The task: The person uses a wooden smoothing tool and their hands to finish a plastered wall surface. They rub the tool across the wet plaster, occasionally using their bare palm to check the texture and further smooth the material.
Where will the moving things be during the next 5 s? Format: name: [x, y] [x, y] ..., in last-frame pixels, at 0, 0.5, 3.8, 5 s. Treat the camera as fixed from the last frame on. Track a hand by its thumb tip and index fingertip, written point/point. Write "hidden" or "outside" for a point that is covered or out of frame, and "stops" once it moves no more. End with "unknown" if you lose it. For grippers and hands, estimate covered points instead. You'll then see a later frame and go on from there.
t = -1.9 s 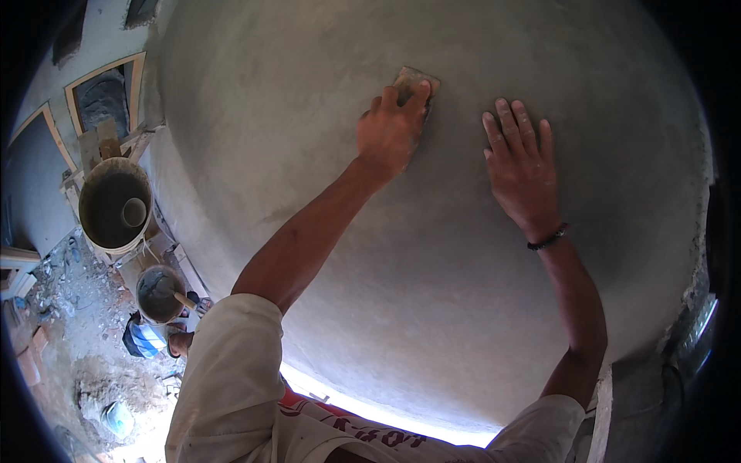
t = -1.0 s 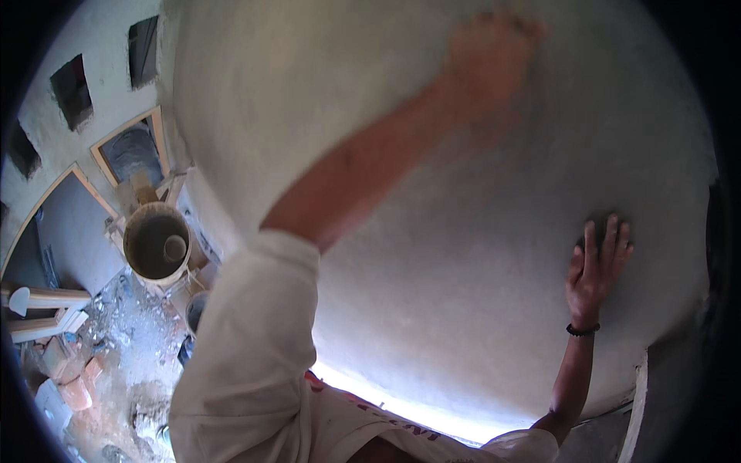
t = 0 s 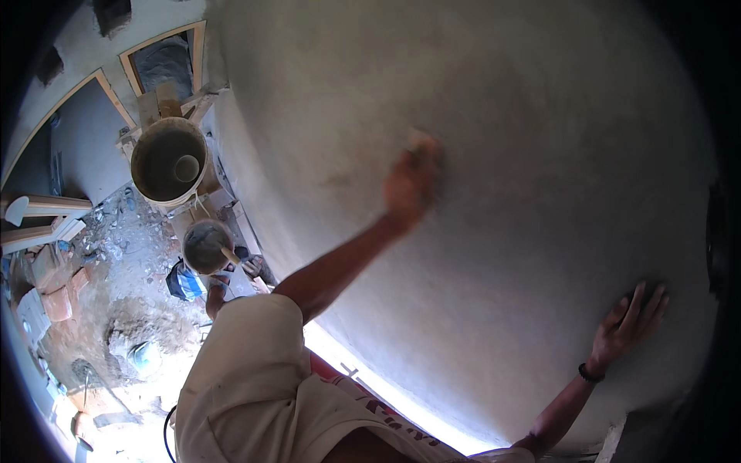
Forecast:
wooden plastering float: [425, 164] [482, 171] [370, 109] [557, 251]
left hand: [429, 162]/[438, 138] [486, 159]/[497, 139] [370, 94]/[367, 77] [547, 274]/[552, 220]
right hand: [629, 301]/[643, 281] [628, 296]/[640, 276] [625, 306]/[642, 283] [532, 288]/[545, 271]

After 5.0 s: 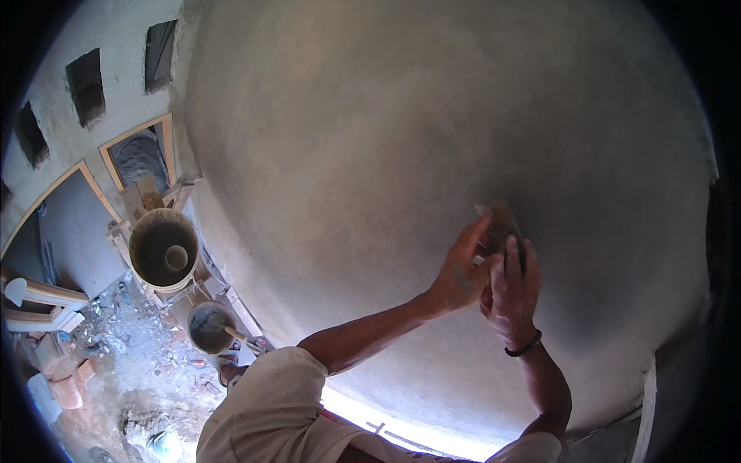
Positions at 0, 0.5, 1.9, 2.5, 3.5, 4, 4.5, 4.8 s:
wooden plastering float: [501, 237] [523, 246] [535, 148] [484, 134] [610, 151] [651, 198] stops
left hand: [500, 260]/[489, 215] [453, 178]/[429, 132] [411, 178]/[390, 145] [413, 188]/[390, 155] [499, 177]/[490, 129] [605, 85]/[607, 40] [660, 113]/[671, 78] [633, 123]/[651, 91]
right hand: [492, 277]/[493, 256] [522, 281]/[523, 267] [533, 175]/[515, 146] [490, 150]/[470, 126] [611, 166]/[603, 133] [652, 205]/[653, 176] stops

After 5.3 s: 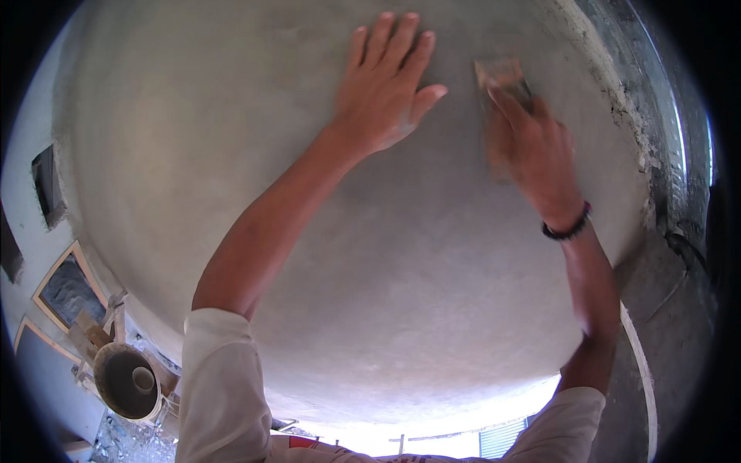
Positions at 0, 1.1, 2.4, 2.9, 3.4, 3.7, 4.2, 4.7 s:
wooden plastering float: [506, 113] [542, 85] [499, 109] [415, 170] [332, 235] [253, 302] [241, 304] [293, 322]
left hand: [442, 91]/[431, 37] [280, 245]/[254, 218] [340, 245]/[303, 216] [251, 293]/[229, 277] [255, 321]/[233, 305] [249, 334]/[230, 321] [215, 321]/[199, 312] [201, 321]/[193, 320]
right hand: [509, 120]/[496, 88] [550, 72]/[544, 45] [497, 88]/[489, 65] unknown

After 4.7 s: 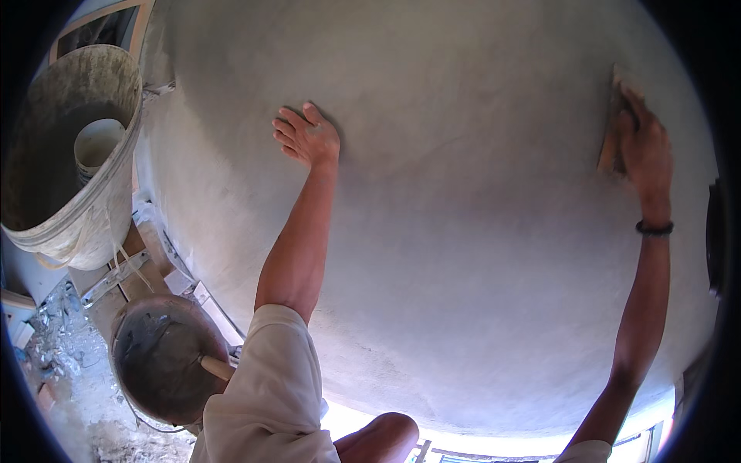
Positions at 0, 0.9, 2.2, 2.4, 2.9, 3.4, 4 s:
wooden plastering float: [618, 122] [433, 308] [462, 267] [452, 266] [123, 2] [62, 193] [62, 65]
left hand: [306, 106]/[278, 113] [287, 140]/[266, 150] [455, 336]/[450, 289] [459, 306]/[426, 262] unknown
right hand: [619, 110]/[616, 82] [429, 310]/[436, 273] [489, 283]/[470, 261] [487, 283]/[463, 260] [314, 348]/[303, 317] [327, 352]/[315, 341] [332, 359]/[323, 346]

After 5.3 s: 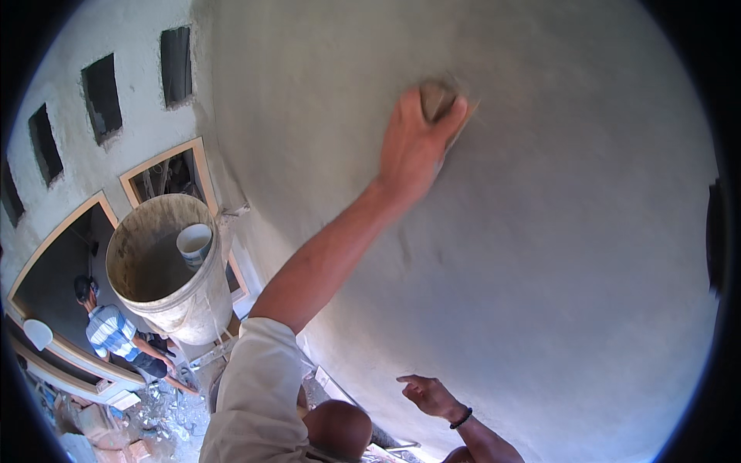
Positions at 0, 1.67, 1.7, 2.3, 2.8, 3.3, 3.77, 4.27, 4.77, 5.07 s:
wooden plastering float: [442, 116] [401, 37] [406, 80] [416, 38] [373, 44] [413, 96] [455, 82] [393, 139] [343, 136] [356, 114]
left hand: [438, 110]/[438, 86] [423, 40]/[396, 40] [436, 63]/[410, 62] [433, 6]/[416, 16] [377, 23]/[359, 24] [430, 112]/[410, 95] [464, 97]/[447, 77] [403, 150]/[384, 142] [355, 130]/[353, 117] [373, 112]/[369, 110]
right hand: [402, 390]/[397, 378] [413, 394]/[407, 381] [416, 393]/[411, 380] [411, 391]/[403, 378] [421, 390]/[415, 377] [418, 396]/[410, 382] [402, 393]/[394, 380] stops

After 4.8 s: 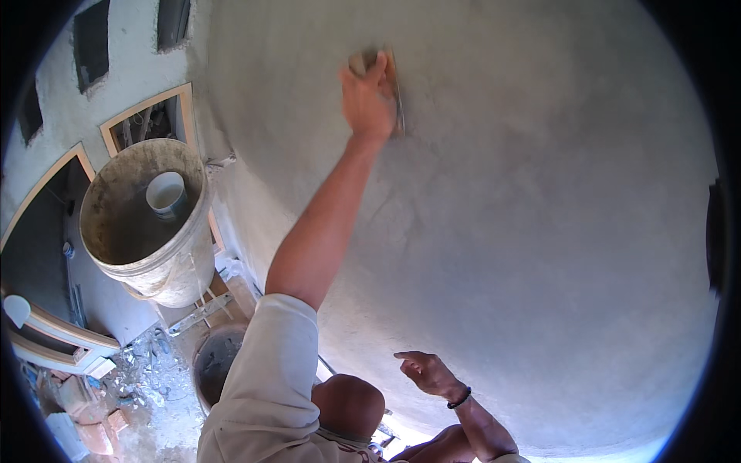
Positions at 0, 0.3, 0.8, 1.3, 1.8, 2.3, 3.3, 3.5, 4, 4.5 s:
wooden plastering float: [382, 81] [402, 60] outside outside outside hidden hidden hidden hidden hidden
left hand: [397, 76]/[396, 63] [421, 62]/[415, 60] outside outside outside unknown
right hand: [405, 367]/[398, 355] [404, 366]/[397, 352] [411, 359]/[405, 345] [445, 359]/[437, 345] unknown

